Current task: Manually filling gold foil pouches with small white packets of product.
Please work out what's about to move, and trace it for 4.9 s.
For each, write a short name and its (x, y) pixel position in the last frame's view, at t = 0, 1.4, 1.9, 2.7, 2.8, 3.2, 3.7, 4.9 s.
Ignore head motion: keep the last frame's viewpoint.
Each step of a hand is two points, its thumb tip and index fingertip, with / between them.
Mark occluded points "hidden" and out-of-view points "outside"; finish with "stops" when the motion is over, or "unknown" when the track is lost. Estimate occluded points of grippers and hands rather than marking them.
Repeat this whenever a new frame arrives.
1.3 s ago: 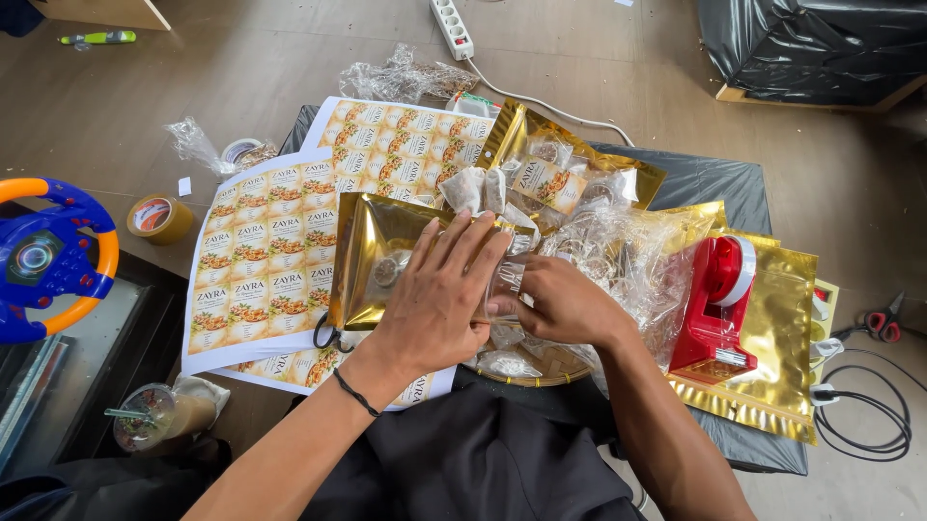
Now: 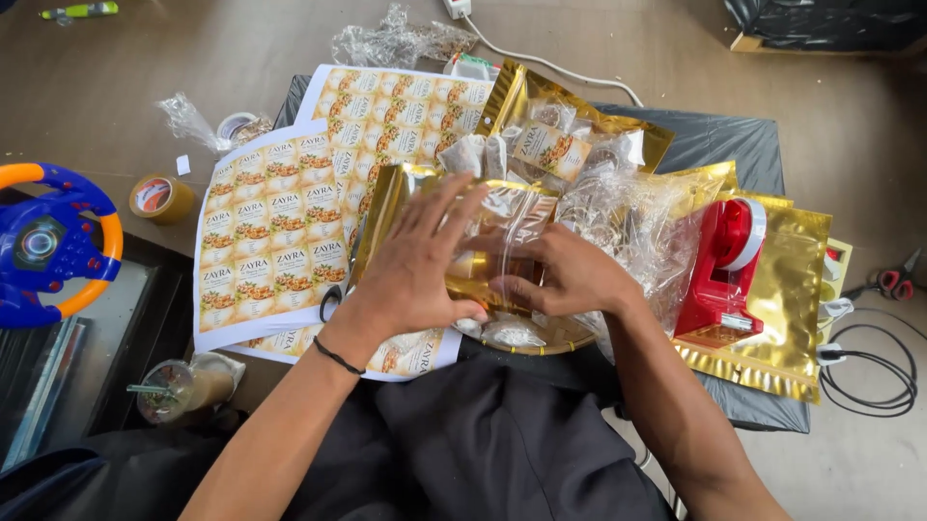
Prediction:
gold foil pouch with clear front: (456, 243) (468, 237) (468, 237) (444, 224) (435, 228) (428, 210) (426, 207) (449, 233)
left hand: (482, 320)/(490, 190) (491, 301)/(522, 234) (487, 304)/(525, 235) (487, 292)/(462, 192) (491, 308)/(451, 178) (473, 278)/(412, 158) (474, 279)/(411, 155) (470, 301)/(452, 191)
right hand: (485, 285)/(505, 293) (511, 296)/(486, 275) (489, 290)/(483, 292) (502, 268)/(478, 260) (502, 276)/(482, 268) (552, 211)/(533, 196) (534, 232)/(520, 222) (524, 294)/(494, 257)

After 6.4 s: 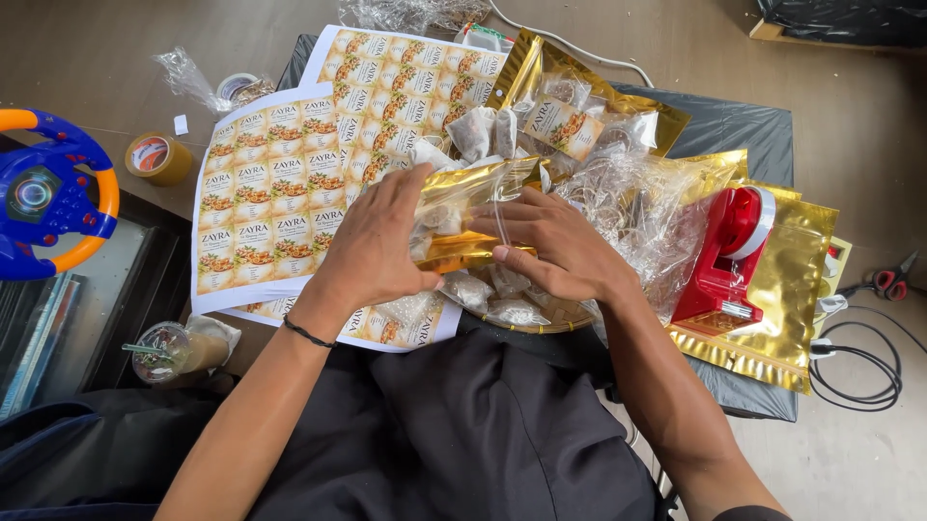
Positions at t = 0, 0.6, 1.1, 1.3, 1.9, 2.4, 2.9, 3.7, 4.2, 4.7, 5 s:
gold foil pouch with clear front: (449, 217) (444, 215) (446, 213) (447, 212) (456, 216) (454, 227) (429, 176) (416, 175) (418, 188) (441, 203) (440, 211)
small white packet with citrus slice: (439, 220) (426, 218) (426, 217) (428, 219) (433, 222) (437, 219) (404, 191) (396, 188) (406, 198) (422, 208) (422, 215)
small white packet with citrus slice: hidden hidden hidden hidden hidden hidden (469, 258) (473, 263) (587, 141) (507, 202) (486, 218)
left hand: (436, 281)/(431, 166) (413, 253)/(435, 195) (416, 245)/(444, 194) (414, 245)/(450, 198) (430, 259)/(448, 197) (474, 322)/(447, 162) (450, 242)/(390, 137) (442, 238)/(377, 134) (448, 252)/(393, 145) (460, 273)/(419, 155) (460, 280)/(424, 158)
right hand: (495, 246)/(460, 226) (491, 260)/(448, 215) (512, 239)/(449, 202) (498, 236)/(447, 202) (526, 209)/(482, 218) (525, 242)/(488, 240) (573, 180)/(559, 174) (496, 266)/(466, 242) (623, 150)/(656, 122) (541, 188)/(534, 193) (531, 200)/(515, 214)

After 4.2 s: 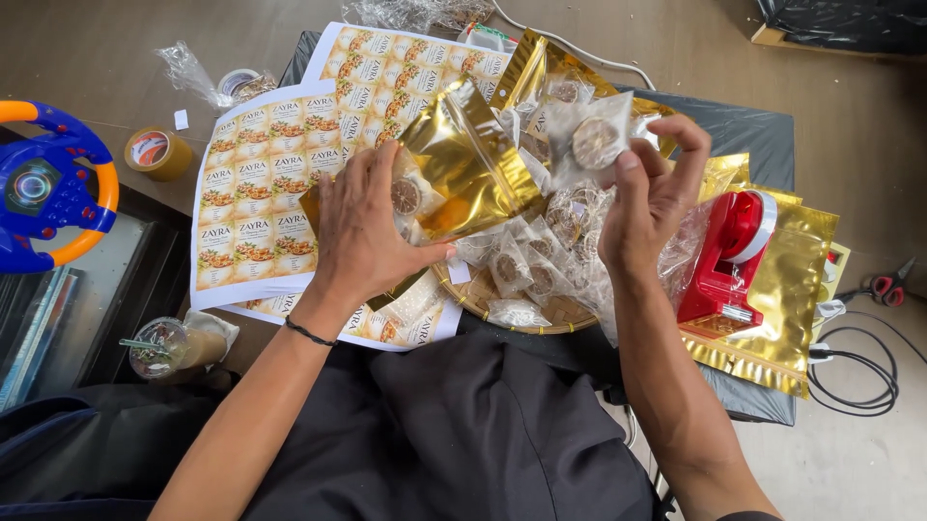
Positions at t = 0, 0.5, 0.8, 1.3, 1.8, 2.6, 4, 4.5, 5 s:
gold foil pouch with clear front: (423, 185) (445, 201) (445, 209) (439, 208) (435, 203) (447, 224) (409, 182) (417, 189) (429, 204)
small white packet with citrus slice: (410, 195) (427, 205) (426, 212) (423, 207) hidden hidden hidden hidden hidden
small white packet with citrus slice: (594, 140) (512, 201) (491, 216) (455, 222) (450, 231) (445, 243) (412, 220) (419, 227) (426, 236)
small white packet with citrus slice: (517, 313) (517, 313) (517, 313) (517, 313) (517, 313) (517, 313) (515, 295) (567, 136) (509, 175)
left hand: (452, 250)/(398, 142) (463, 271)/(424, 152) (463, 278)/(429, 155) (461, 277)/(432, 159) (455, 271)/(430, 160) (462, 291)/(457, 178) (435, 243)/(395, 150) (439, 256)/(405, 154) (449, 270)/(425, 161)
right hand: (630, 150)/(663, 123) (547, 187)/(539, 192) (537, 199)/(520, 213) (530, 211)/(480, 224) (556, 197)/(520, 186) (569, 265)/(504, 181) (517, 292)/(498, 287) (601, 117)/(598, 110) (535, 154)/(541, 131)

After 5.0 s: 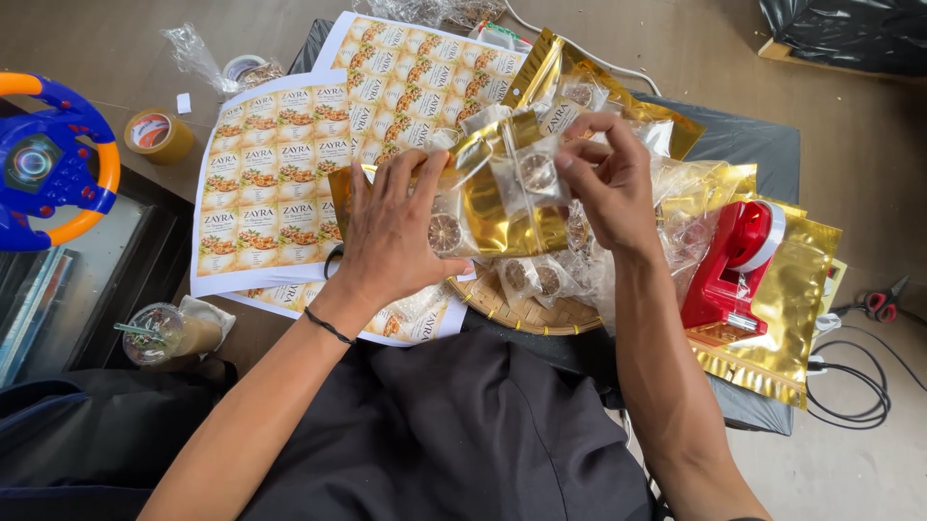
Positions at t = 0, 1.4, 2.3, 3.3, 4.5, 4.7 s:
gold foil pouch with clear front: (449, 200) (461, 218) (463, 217) (466, 230) (469, 241) (469, 239)
small white packet with citrus slice: (443, 232) (451, 247) (452, 246) (450, 254) hidden hidden
small white packet with citrus slice: (532, 175) (496, 202) (488, 193) (484, 202) (477, 224) (474, 223)
left hand: (465, 267)/(448, 156) (477, 284)/(467, 176) (486, 284)/(469, 173) (484, 288)/(472, 179) (484, 296)/(477, 187) (483, 295)/(477, 184)
right hand: (559, 155)/(566, 133) (537, 222)/(517, 188) (550, 211)/(519, 188) (546, 228)/(505, 213) (551, 232)/(518, 234) (553, 229)/(520, 246)

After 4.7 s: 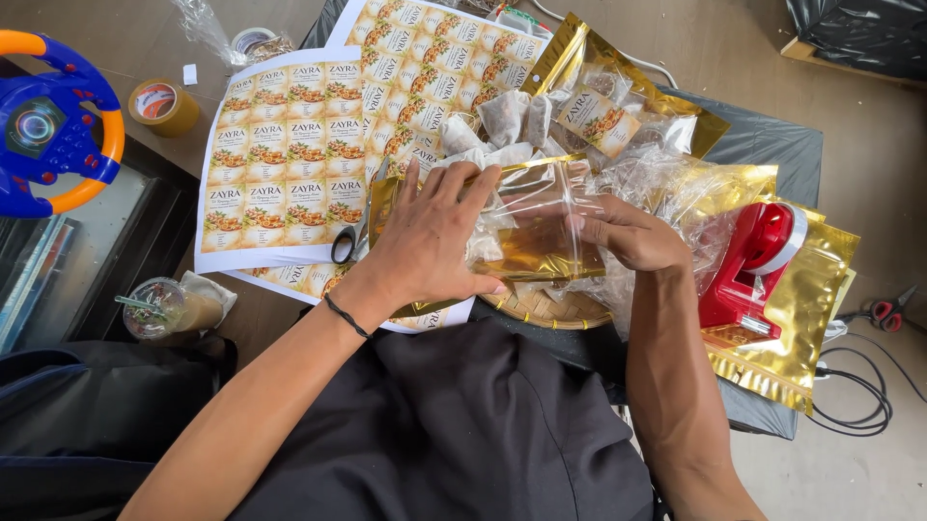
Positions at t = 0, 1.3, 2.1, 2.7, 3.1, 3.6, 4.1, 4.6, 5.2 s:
gold foil pouch with clear front: (485, 229) (440, 159) (471, 181) (473, 206) (474, 207) (471, 205) (469, 203) (452, 181) (446, 175)
small white packet with citrus slice: (494, 213) (432, 151) (462, 174) hidden hidden hidden hidden (437, 167) (432, 161)
small white packet with citrus slice: hidden (531, 262) (587, 156) (527, 222) (497, 235) (492, 234) (487, 236) (470, 209) (466, 203)
left hand: (498, 287)/(496, 172) (465, 218)/(414, 109) (487, 251)/(458, 135) (485, 267)/(472, 152) (491, 268)/(480, 154) (485, 265)/(474, 154) (483, 266)/(475, 152) (470, 233)/(439, 126) (464, 229)/(425, 118)
right hand: (574, 222)/(537, 238) (528, 273)/(519, 235) (599, 158)/(627, 125) (536, 214)/(545, 186) (582, 190)/(511, 213) (569, 215)/(502, 206) (556, 239)/(508, 224) (585, 196)/(554, 170) (548, 262)/(540, 249)

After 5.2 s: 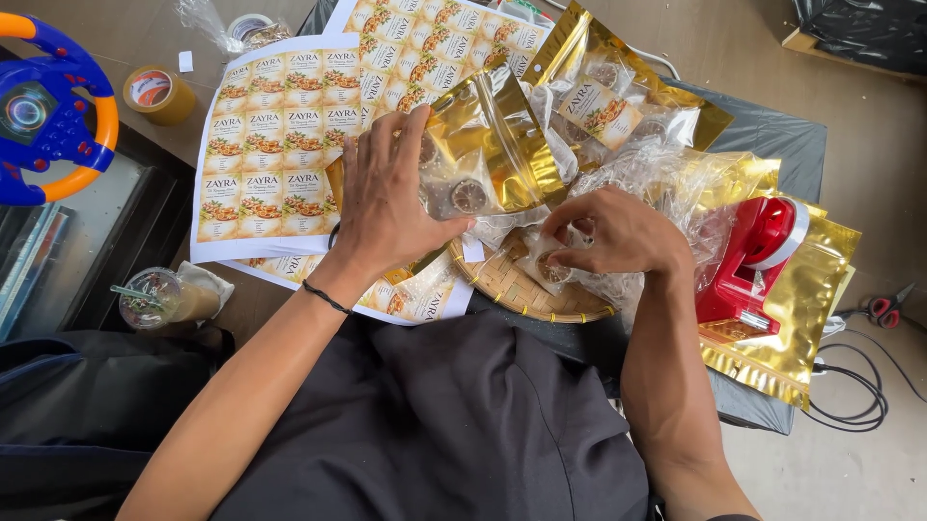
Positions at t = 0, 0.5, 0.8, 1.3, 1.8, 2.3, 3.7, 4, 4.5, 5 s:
gold foil pouch with clear front: (446, 166) (465, 179) (474, 193) (473, 198) (475, 207) (479, 211) (457, 165) (456, 164) (468, 179) (472, 196)
small white packet with citrus slice: (432, 152) (451, 164) (464, 173) (467, 176) hidden hidden hidden hidden hidden hidden
small white packet with citrus slice: (466, 195) (480, 217) (487, 231) (489, 236) (492, 240) (499, 245) (479, 200) (476, 198) (488, 219) (494, 230)
small white packet with citrus slice: (553, 265) (622, 191) (602, 174) (518, 188) (505, 197) (508, 192) (495, 158) (490, 157) (498, 175) (501, 179)
small white packet with citrus slice: (555, 241) (555, 241) hidden hidden hidden hidden (549, 243) (594, 186) (580, 172) (548, 192)
left hand: (464, 223)/(425, 107) (479, 243)/(460, 122) (479, 258)/(478, 134) (480, 260)/(482, 139) (484, 266)/(486, 149) (485, 270)/(496, 155) (473, 225)/(439, 110) (472, 225)/(437, 113) (481, 245)/(469, 129) (486, 256)/(481, 139)
right hand: (550, 257)/(542, 244) (639, 176)/(654, 123) (619, 153)/(636, 152) (553, 199)/(543, 176) (533, 212)/(529, 184) (547, 194)/(549, 200) (550, 260)/(576, 235) (581, 216)/(590, 171) (565, 205)/(604, 149) (563, 218)/(564, 152)

